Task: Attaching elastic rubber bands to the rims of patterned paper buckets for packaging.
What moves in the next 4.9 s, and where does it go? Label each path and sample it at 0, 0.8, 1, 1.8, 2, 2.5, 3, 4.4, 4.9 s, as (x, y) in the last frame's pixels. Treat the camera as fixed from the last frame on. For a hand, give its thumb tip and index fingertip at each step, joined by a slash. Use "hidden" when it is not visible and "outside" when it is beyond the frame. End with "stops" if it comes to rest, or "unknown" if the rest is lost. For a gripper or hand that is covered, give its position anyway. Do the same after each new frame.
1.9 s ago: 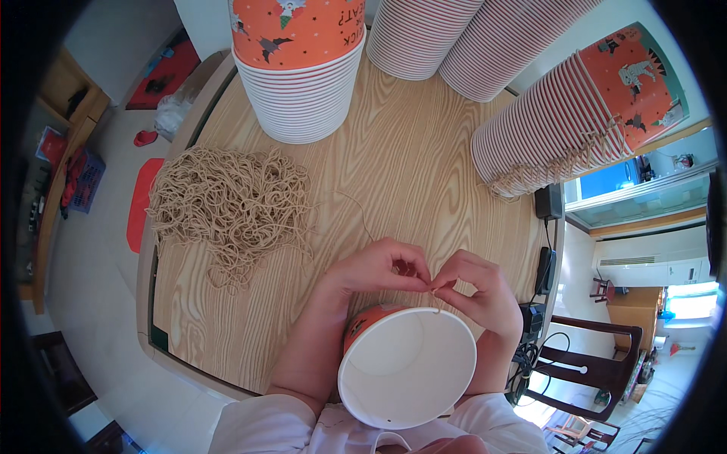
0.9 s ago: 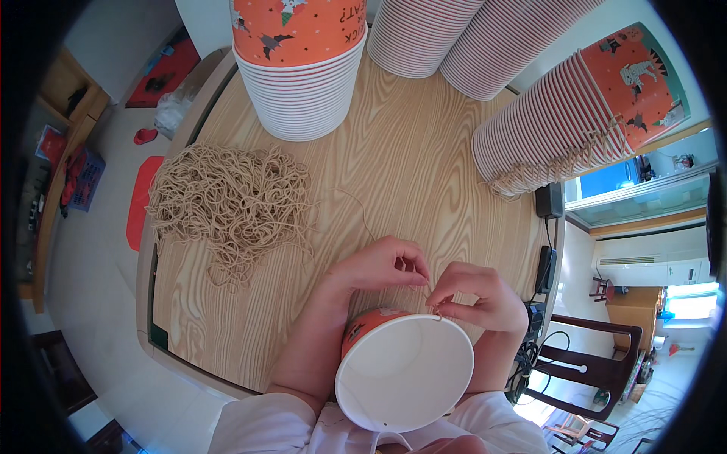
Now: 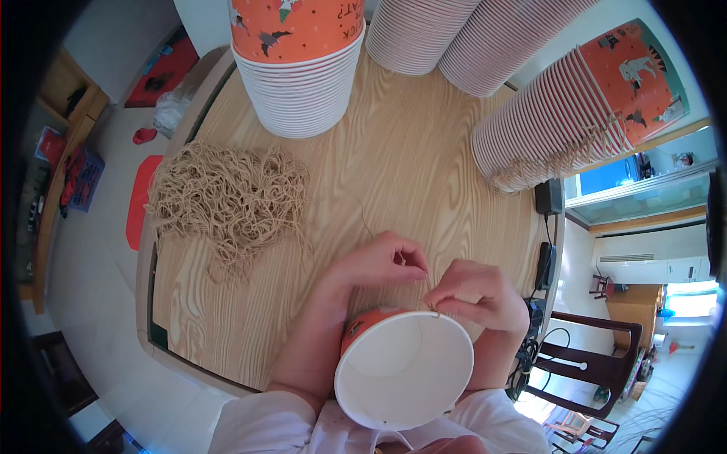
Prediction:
orange patterned paper bucket with white interior: (402, 368) (400, 343) (390, 374) (366, 448) (369, 446) (365, 421) (365, 421) (373, 371) (351, 383)
single piece of beige string: (427, 285) (388, 412) outside (381, 446) (382, 446) (401, 423) (405, 420) (359, 407) (327, 404)
left hand: (422, 278)/(424, 275) (265, 416)/(285, 395) outside (353, 453)/(370, 418) (363, 436)/(366, 420) (393, 424)/(391, 418) (394, 422)/(389, 417) (348, 369)/(341, 366) (361, 356)/(356, 350)
right hand: (439, 313)/(434, 304) (454, 350)/(475, 316) (444, 394)/(463, 366) (408, 434)/(412, 431) (401, 439)/(405, 436) (413, 424)/(413, 421) (417, 422)/(423, 416) (386, 330)/(390, 308) (406, 363)/(405, 341)

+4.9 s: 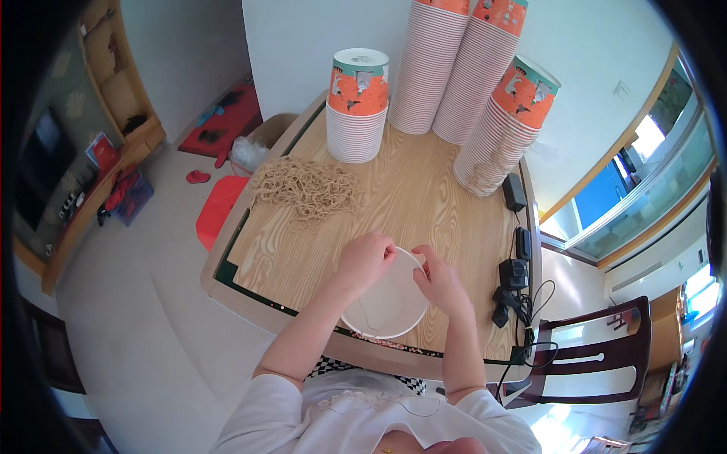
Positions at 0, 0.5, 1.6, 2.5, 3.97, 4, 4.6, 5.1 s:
single piece of beige string: (363, 309) (365, 310) (363, 307) (362, 307) (362, 300) (358, 294) (368, 293) (374, 293)
left hand: (391, 256)/(388, 254) (389, 261)/(385, 261) (392, 260)/(388, 260) (393, 257)/(389, 257) (401, 256)/(399, 251) (403, 254)/(401, 249) (408, 251)/(411, 243) (410, 250)/(411, 242)
right hand: (420, 271)/(418, 254) (417, 277)/(418, 264) (416, 277)/(417, 266) (419, 263)/(415, 268) (420, 246)/(418, 240) (422, 247)/(421, 239) (415, 254)/(418, 248) (412, 254)/(414, 250)

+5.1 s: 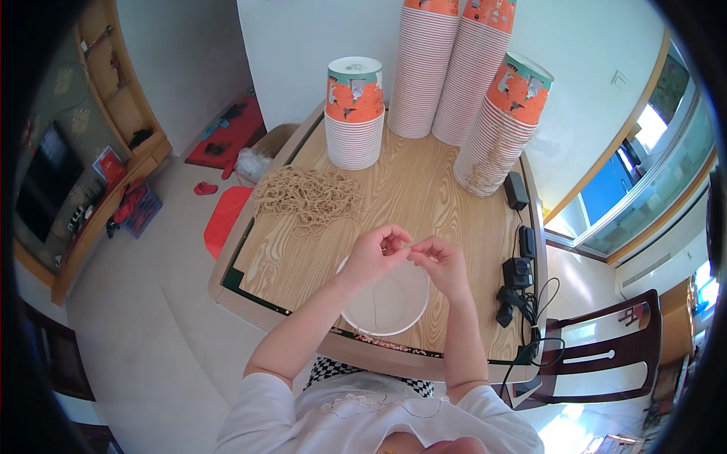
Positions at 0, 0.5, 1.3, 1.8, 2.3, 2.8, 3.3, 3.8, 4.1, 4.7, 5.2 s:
orange patterned paper bucket with white interior: (384, 293) (383, 292) (384, 292) (382, 292) (383, 292) (383, 292) (397, 295) (432, 286) (432, 281) (428, 279) (422, 274)
single piece of beige string: (374, 295) (371, 299) (368, 303) (364, 306) (364, 306) (367, 305) (373, 309) (413, 279) (417, 266) stops
left hand: (407, 252)/(408, 244) (407, 258)/(406, 251) (398, 258)/(395, 256) (391, 260)/(389, 262) (394, 258)/(391, 259) (396, 256)/(393, 256) (403, 252)/(396, 247) (420, 244)/(420, 239) (422, 237)/(424, 235) (425, 247)/(433, 241) (426, 242)/(423, 239)
right hand: (410, 256)/(412, 251) (413, 248)/(417, 260) (420, 249)/(422, 246) (415, 247)/(417, 244) (410, 253)/(404, 249) (406, 252)/(400, 249) (417, 244)/(415, 246) (431, 236)/(429, 234) (438, 238)/(435, 234) (439, 242)/(437, 237) (439, 235)/(441, 229)

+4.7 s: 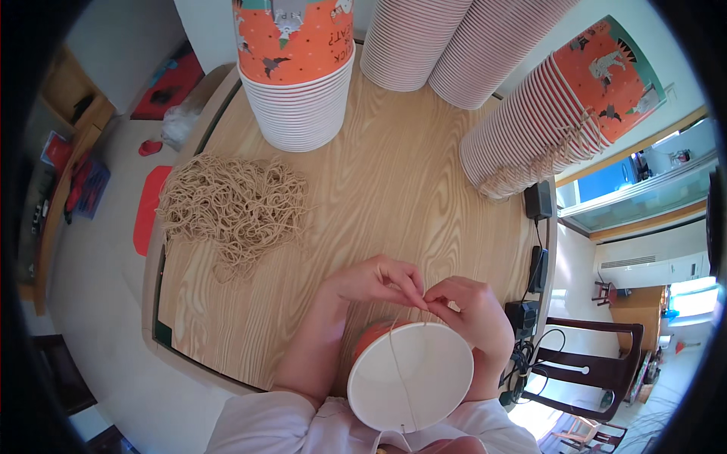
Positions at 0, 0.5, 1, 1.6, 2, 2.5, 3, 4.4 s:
left hand: (409, 310)/(423, 307) (412, 308)/(408, 304) (417, 312)/(433, 309) (416, 318)/(434, 317) (416, 316)/(427, 315) (419, 303)/(420, 298) (425, 294)/(421, 297) (423, 295)/(419, 292)

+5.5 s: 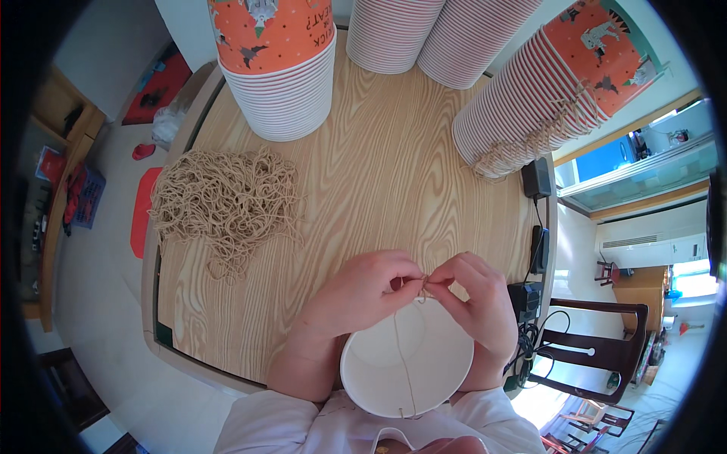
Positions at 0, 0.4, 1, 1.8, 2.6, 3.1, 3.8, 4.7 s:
left hand: (418, 286)/(417, 281) (417, 283)/(410, 277) (411, 289)/(412, 278) (416, 283)/(413, 280) (411, 286)/(413, 278) (413, 284)/(418, 280) (407, 299)/(422, 279) (407, 300)/(418, 285)

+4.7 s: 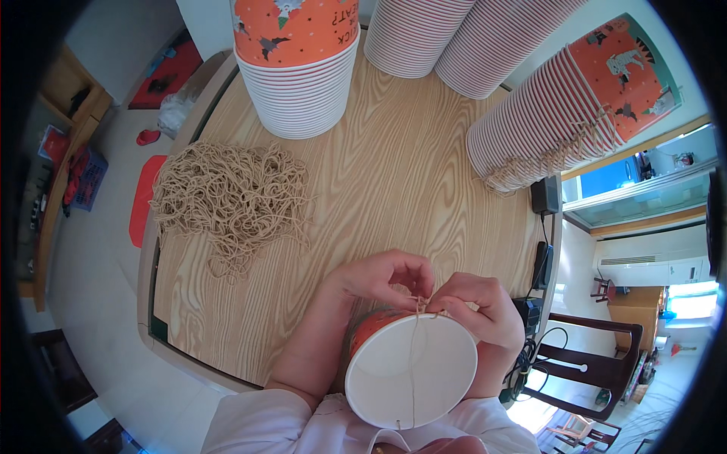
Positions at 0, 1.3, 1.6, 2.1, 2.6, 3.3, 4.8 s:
single piece of beige string: (411, 353) (414, 354) (412, 354) (414, 353) (414, 353) (421, 348) (427, 353)
left hand: (412, 311)/(425, 297) (410, 304)/(414, 293) (408, 304)/(416, 288) (410, 301)/(411, 292) (408, 300)/(410, 293) (422, 276)/(423, 270) (426, 300)/(434, 293)
right hand: (440, 306)/(433, 308) (434, 301)/(426, 304) (437, 301)/(429, 303) (442, 297)/(433, 301) (442, 297)/(433, 298) (437, 291)/(432, 279) (444, 298)/(444, 289)

